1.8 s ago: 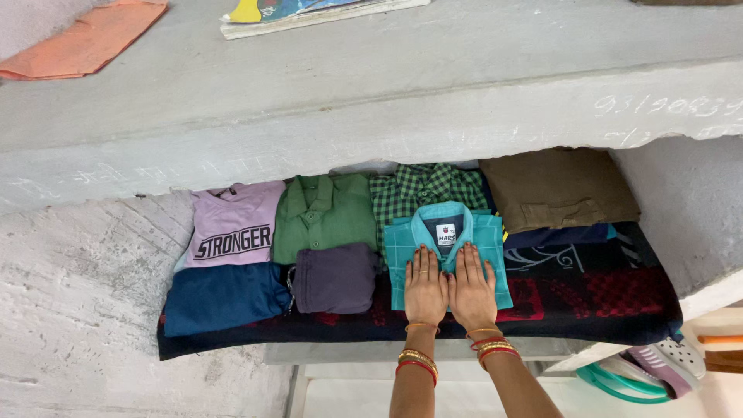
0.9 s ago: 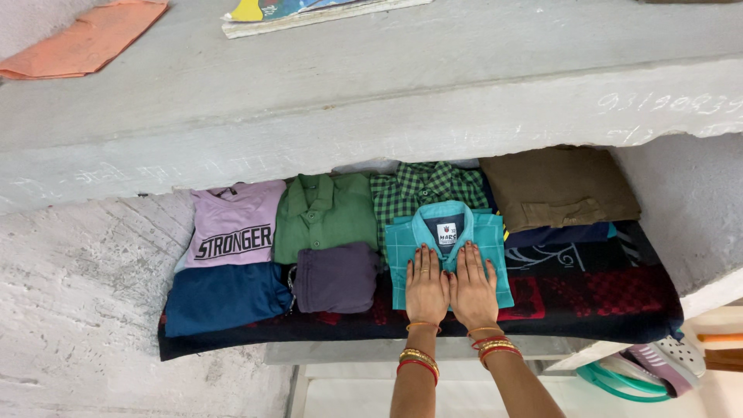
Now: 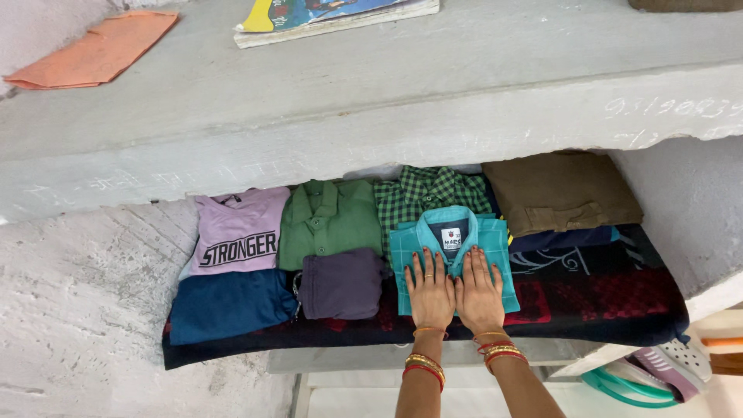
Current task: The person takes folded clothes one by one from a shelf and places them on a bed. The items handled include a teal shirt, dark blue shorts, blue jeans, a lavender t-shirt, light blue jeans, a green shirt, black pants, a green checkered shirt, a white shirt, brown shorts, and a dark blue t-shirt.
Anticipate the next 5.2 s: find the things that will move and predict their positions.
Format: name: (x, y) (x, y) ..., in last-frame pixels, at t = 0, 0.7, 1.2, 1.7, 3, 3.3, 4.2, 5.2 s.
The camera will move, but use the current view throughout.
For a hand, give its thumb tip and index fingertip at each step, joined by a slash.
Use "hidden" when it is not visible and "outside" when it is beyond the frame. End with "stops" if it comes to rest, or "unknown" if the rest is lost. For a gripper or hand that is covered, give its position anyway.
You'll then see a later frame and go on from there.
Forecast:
teal checked collared shirt: (453, 262) (453, 262) (433, 272) (407, 296) outside outside hidden hidden
left hand: (449, 276)/(436, 253) (415, 272)/(373, 257) (392, 274)/(369, 274) (368, 300)/(362, 295) outside outside unknown
right hand: (457, 279)/(469, 254) (454, 273)/(479, 251) (453, 263)/(465, 267) (435, 276)/(437, 274) outside outside unknown

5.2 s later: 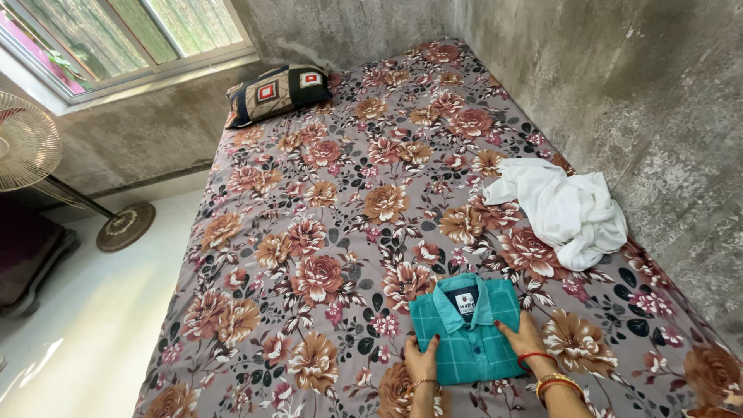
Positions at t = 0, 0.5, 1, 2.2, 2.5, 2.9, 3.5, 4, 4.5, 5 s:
teal checked collared shirt: (469, 330) (518, 302) stops
left hand: (435, 335)/(422, 333) (442, 345)/(410, 329) (468, 350)/(439, 324) outside outside unknown
right hand: (494, 320)/(511, 311) (493, 329)/(522, 299) (511, 333)/(530, 301) outside unknown

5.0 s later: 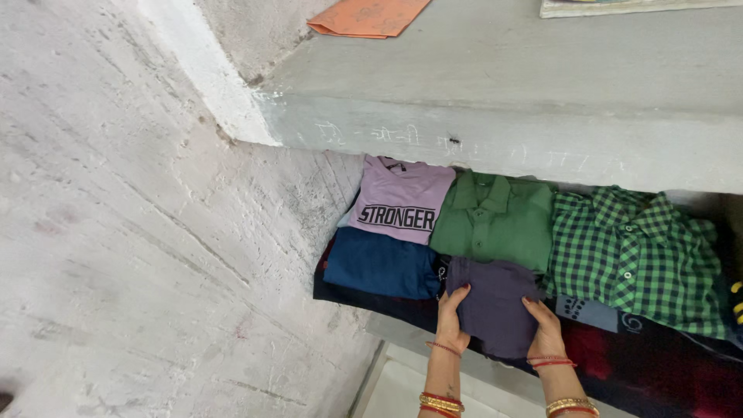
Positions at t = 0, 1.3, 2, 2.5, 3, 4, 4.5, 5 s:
dark purple-blue folded shorts: (496, 305) outside outside hidden hidden hidden hidden hidden
left hand: (465, 287)/(467, 276) outside outside unknown
right hand: (526, 298)/(517, 290) (357, 361)/(338, 359) outside outside unknown

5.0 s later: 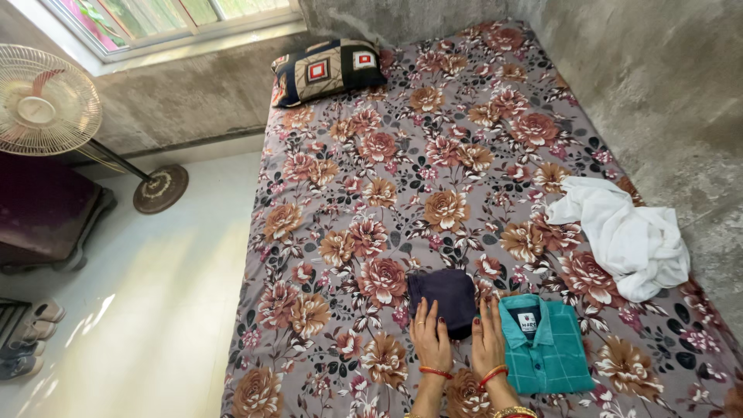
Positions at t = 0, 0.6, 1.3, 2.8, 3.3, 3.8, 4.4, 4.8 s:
left hand: (440, 322)/(434, 301) (454, 356)/(450, 326) outside/(613, 412) unknown
right hand: (476, 320)/(484, 298) (508, 357)/(523, 327) outside unknown

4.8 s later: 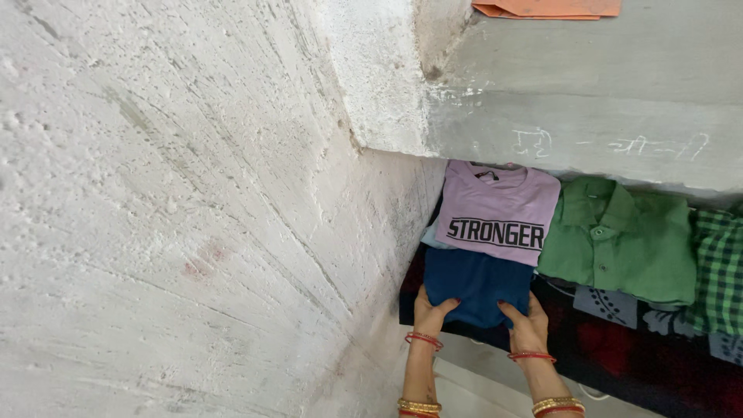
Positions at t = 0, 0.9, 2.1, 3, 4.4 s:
blue folded pants: (477, 286) (461, 322) hidden hidden hidden
left hand: (457, 301)/(441, 276) (435, 350)/(399, 328) unknown
right hand: (500, 304)/(513, 283) (477, 314)/(465, 279) outside outside outside

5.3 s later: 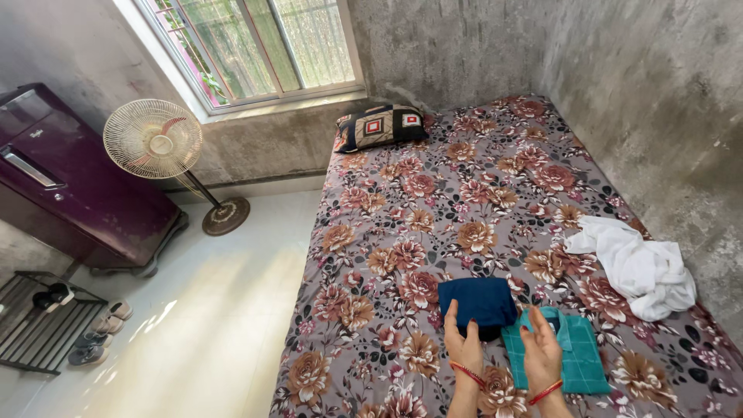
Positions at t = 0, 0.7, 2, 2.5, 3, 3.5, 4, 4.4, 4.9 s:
left hand: (472, 321)/(454, 301) (510, 347)/(490, 317) outside unknown
right hand: (524, 330)/(535, 309) (576, 375)/(590, 347) outside unknown

